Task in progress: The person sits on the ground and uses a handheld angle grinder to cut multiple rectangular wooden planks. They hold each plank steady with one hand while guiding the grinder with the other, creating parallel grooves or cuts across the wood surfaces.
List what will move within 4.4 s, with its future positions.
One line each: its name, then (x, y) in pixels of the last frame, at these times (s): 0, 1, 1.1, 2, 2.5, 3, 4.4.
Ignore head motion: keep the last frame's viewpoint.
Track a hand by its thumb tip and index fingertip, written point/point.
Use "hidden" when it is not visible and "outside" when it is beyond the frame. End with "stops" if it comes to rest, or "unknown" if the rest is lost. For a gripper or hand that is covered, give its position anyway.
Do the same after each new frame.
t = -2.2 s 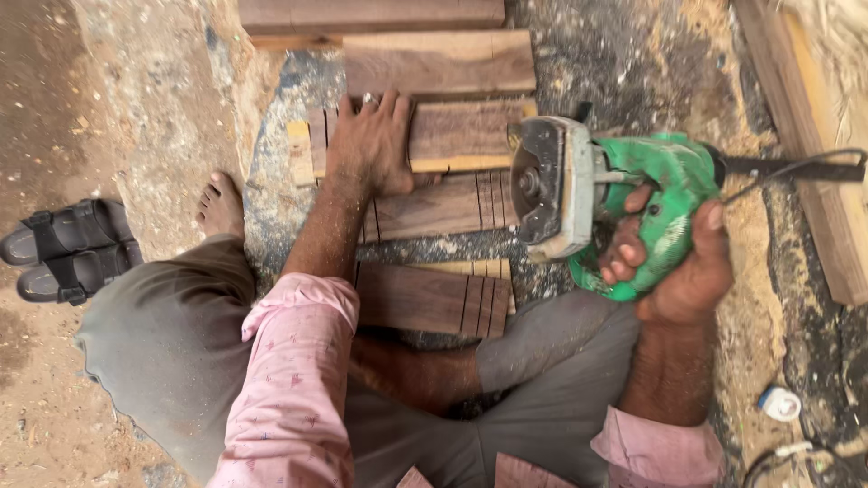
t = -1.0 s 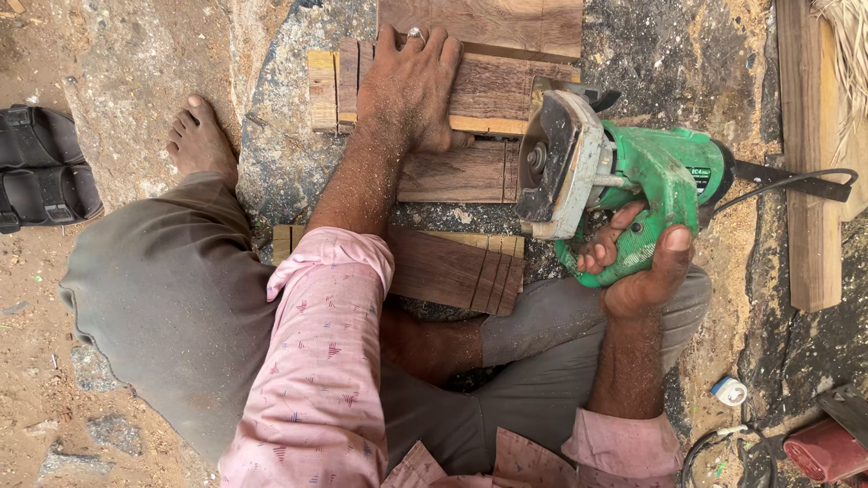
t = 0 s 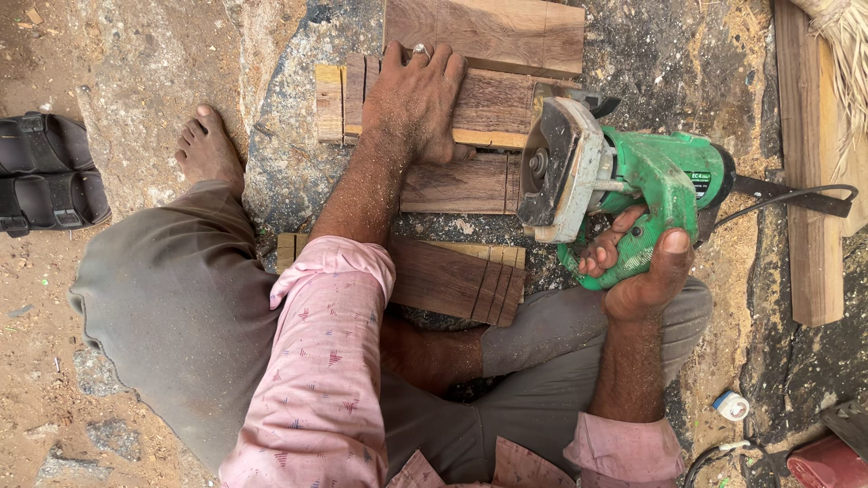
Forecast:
green handheld power saw: (627, 184) (629, 157) (627, 154) (626, 97) (642, 149) (635, 162) (648, 133)
right hand: (683, 238)/(623, 228) (689, 209)/(627, 199) (687, 203)/(626, 194) (693, 127)/(629, 138) (706, 185)/(638, 179) (675, 198)/(622, 195) (693, 173)/(639, 164)

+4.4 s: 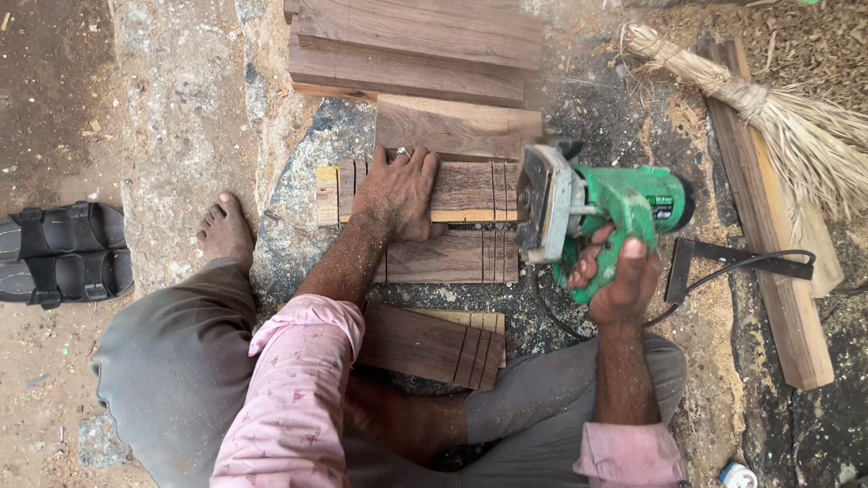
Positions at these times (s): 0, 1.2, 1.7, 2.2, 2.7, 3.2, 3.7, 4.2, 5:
green handheld power saw: (601, 210) (632, 248) (630, 253) (639, 257) (641, 247) (673, 254) (636, 261) (599, 263) (600, 251)
brown grooved plank with yellow edge: (441, 191) (436, 206) (433, 271) stops
light brown plank with pale edge: (458, 130) (458, 130) (458, 130) (476, 136) (481, 134) (483, 150) (448, 194) stops
left hand: (441, 235)/(424, 156) (449, 249)/(425, 168) (455, 231)/(425, 170) (423, 140)/(366, 107) (443, 172)/(439, 99) (433, 191)/(408, 125) (440, 247)/(425, 162) (446, 236)/(427, 164) (446, 235)/(430, 163)
right hand: (639, 242)/(599, 235) (718, 250)/(720, 236) (712, 260)/(714, 249) (726, 266)/(720, 251) (738, 253)/(723, 241) (790, 256)/(756, 252) (759, 303)/(655, 277) (673, 316)/(603, 304) (672, 309)/(607, 295)

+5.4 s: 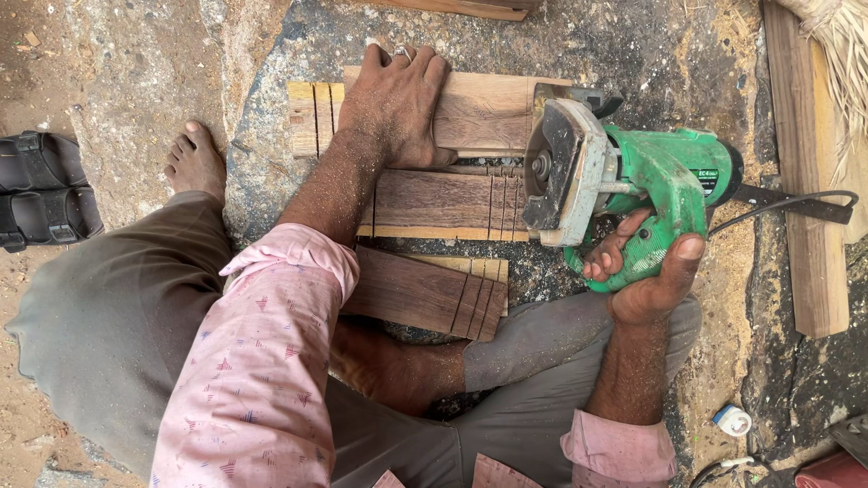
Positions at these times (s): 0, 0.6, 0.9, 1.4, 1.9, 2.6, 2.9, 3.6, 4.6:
green handheld power saw: (628, 183) (629, 172) (630, 167) (629, 148) (624, 124) (660, 79) (638, 193) (648, 75) (661, 131)
right hand: (702, 249)/(627, 232) (703, 241)/(630, 222) (704, 236)/(629, 219) (703, 214)/(629, 202) (704, 180)/(629, 176) (759, 123)/(660, 122) (726, 255)/(645, 234) (726, 120)/(648, 119) (741, 190)/(667, 177)

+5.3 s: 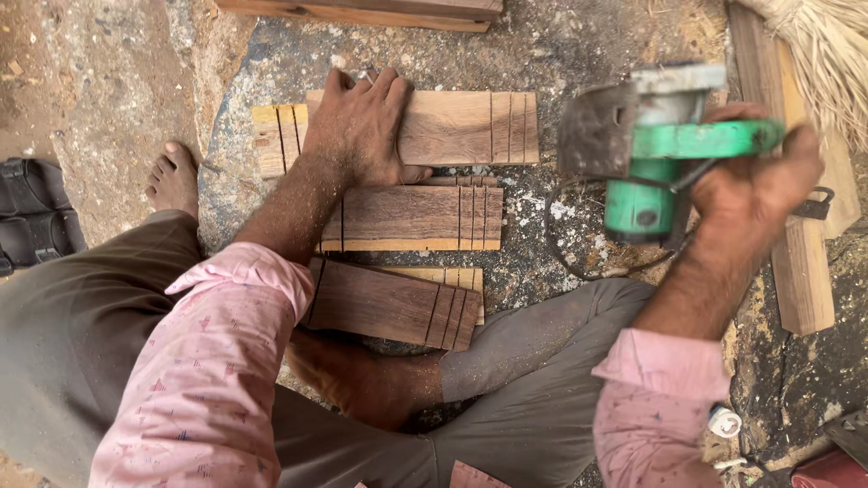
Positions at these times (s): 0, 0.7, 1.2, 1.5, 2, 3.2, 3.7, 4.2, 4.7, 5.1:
green handheld power saw: (654, 146) (662, 200) (688, 166) (604, 198) (585, 197) (579, 182) (580, 174) (572, 154) (568, 133) (565, 90)
left hand: (428, 182)/(396, 81) (368, 150)/(464, 127) (431, 168)/(410, 84) (435, 181)/(423, 82) (432, 182)/(418, 85) (436, 186)/(419, 88) (437, 183)/(419, 86) (432, 184)/(419, 88) stops
right hand: (817, 143)/(759, 105) (780, 237)/(769, 200) (864, 217)/(716, 205) (730, 257)/(629, 244) (668, 259)/(597, 245) (653, 249)/(590, 235) (653, 241)/(592, 227) (642, 214)/(586, 205) (642, 184)/(583, 180) (633, 114)/(575, 123)

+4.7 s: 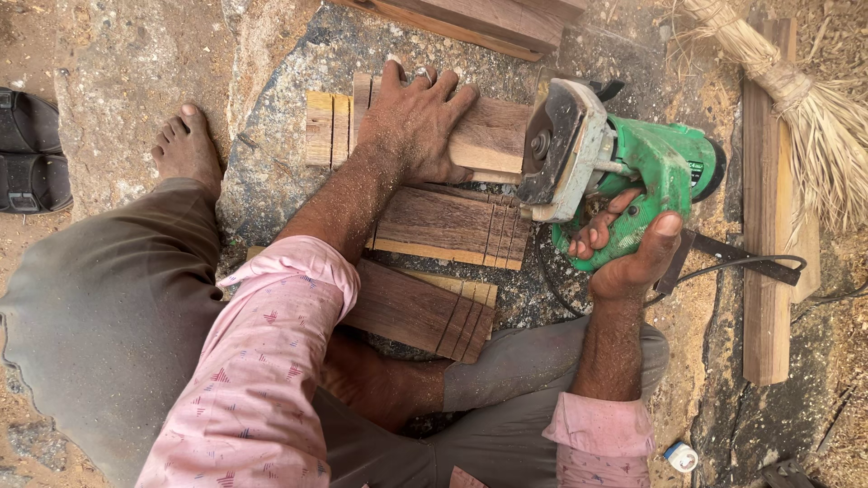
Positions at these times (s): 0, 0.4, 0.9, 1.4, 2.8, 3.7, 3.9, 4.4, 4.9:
green handheld power saw: (617, 163) (621, 122) (637, 222) (632, 215) (640, 215) (635, 212) stops
light brown plank with pale edge: (461, 129) (461, 129) (461, 129) (461, 129) (461, 129) (427, 296) (433, 346) (409, 378) (433, 370)
dark purplish-brown grooved plank: (404, 308) (404, 308) (404, 308) (404, 308) (404, 308) (404, 308) (404, 308) (406, 300) (411, 284)
left hand: (463, 185)/(464, 91) (460, 184)/(463, 90) (465, 186)/(464, 90) (466, 186)/(463, 95) (459, 195)/(461, 90) (404, 342)/(428, 262) (407, 398)/(429, 307) (382, 421)/(399, 340) (422, 420)/(416, 333)
right hand: (685, 223)/(619, 208) (687, 157)/(621, 153) (721, 286)/(645, 261) (688, 288)/(627, 264) (713, 239)/(719, 230) (702, 240)/(700, 230) (701, 240)/(696, 230) (694, 242)/(695, 232) (692, 241)/(690, 233)

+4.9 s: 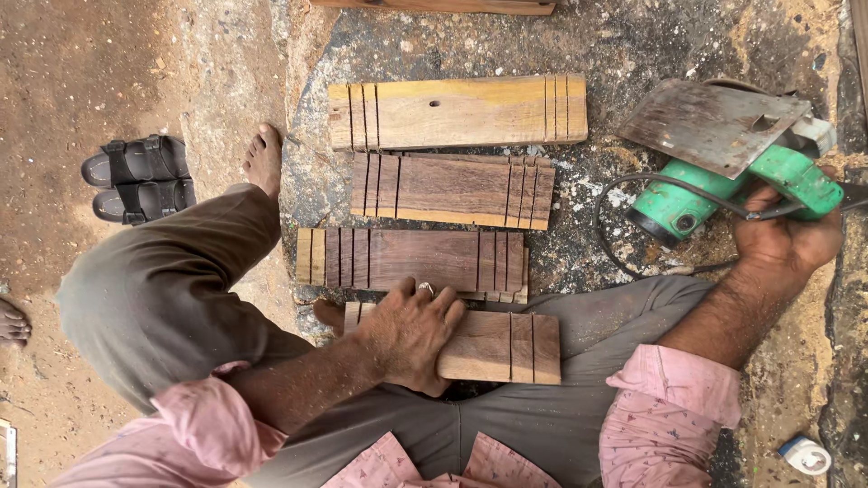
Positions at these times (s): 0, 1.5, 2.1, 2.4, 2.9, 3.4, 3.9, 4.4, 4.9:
green handheld power saw: (726, 159) (721, 147) (707, 144) (705, 142) (711, 146) (710, 153) (712, 154) (717, 152) (719, 153)
light brown plank with pale edge: (453, 344) (434, 261) stops
pale yellow plank with a hole: (457, 113) (457, 113) (450, 62) (454, 65) (469, 85) (446, 135) (446, 128) (475, 6) (394, 48)
dark purplish-brown grooved plank: (425, 260) (420, 200) stops
left hand: (442, 391)/(441, 310) (423, 125)/(394, 78) (445, 81)/(418, 31) (426, 62)/(396, 72) (438, 128)/(404, 94) (413, 167)/(421, 133) (435, 163)/(445, 109) (467, 63)/(447, 28) (364, 34)/(368, 63)
right hand: (833, 184)/(826, 172) (830, 172)/(828, 153) (812, 161)/(809, 147) (814, 167)/(812, 150) (817, 168)/(815, 152) (813, 174)/(810, 159) (821, 174)/(814, 159) (828, 176)/(821, 158) (831, 176)/(826, 158)

